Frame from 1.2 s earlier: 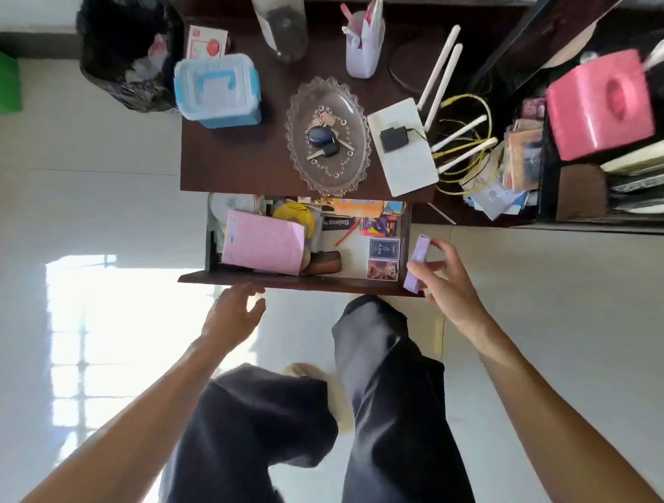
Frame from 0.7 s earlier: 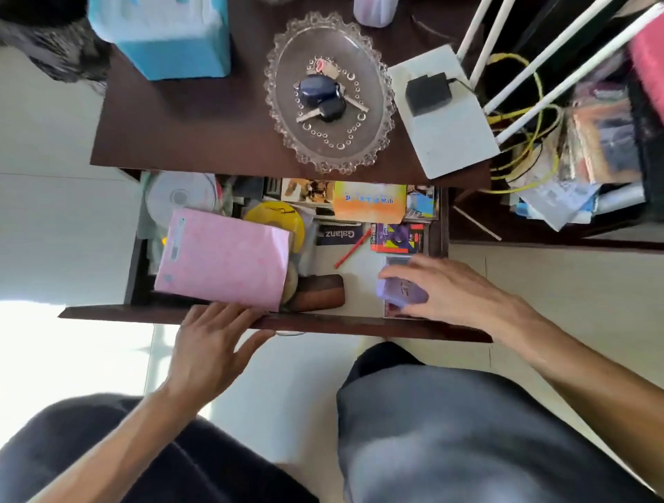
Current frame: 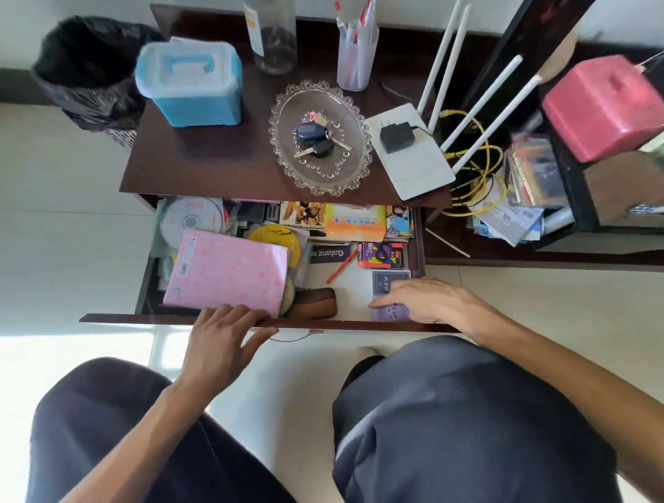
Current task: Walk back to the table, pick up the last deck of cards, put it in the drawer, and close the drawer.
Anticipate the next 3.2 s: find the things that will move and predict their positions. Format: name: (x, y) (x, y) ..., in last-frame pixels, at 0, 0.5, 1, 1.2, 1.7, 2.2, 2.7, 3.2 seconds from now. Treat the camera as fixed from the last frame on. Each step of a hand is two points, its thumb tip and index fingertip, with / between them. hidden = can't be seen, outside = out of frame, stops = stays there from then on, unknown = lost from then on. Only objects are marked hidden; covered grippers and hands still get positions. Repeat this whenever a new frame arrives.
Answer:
dark wooden drawer: (278, 280) (280, 279) (280, 280) (281, 279) (287, 266) (289, 236) (291, 219) (293, 215)
left hand: (271, 329)/(258, 322) (193, 326)/(197, 321) (152, 318)/(162, 317) (154, 319)/(168, 319) (156, 304)/(176, 305) (167, 262)/(184, 268) (178, 211)/(188, 220) (183, 202)/(190, 203)
right hand: (397, 310)/(369, 302) (414, 319)/(413, 318) (410, 329)/(403, 339) (414, 328)/(407, 336) (415, 314)/(407, 319) (411, 273)/(402, 278) (404, 226)/(402, 234) (402, 213)/(401, 219)

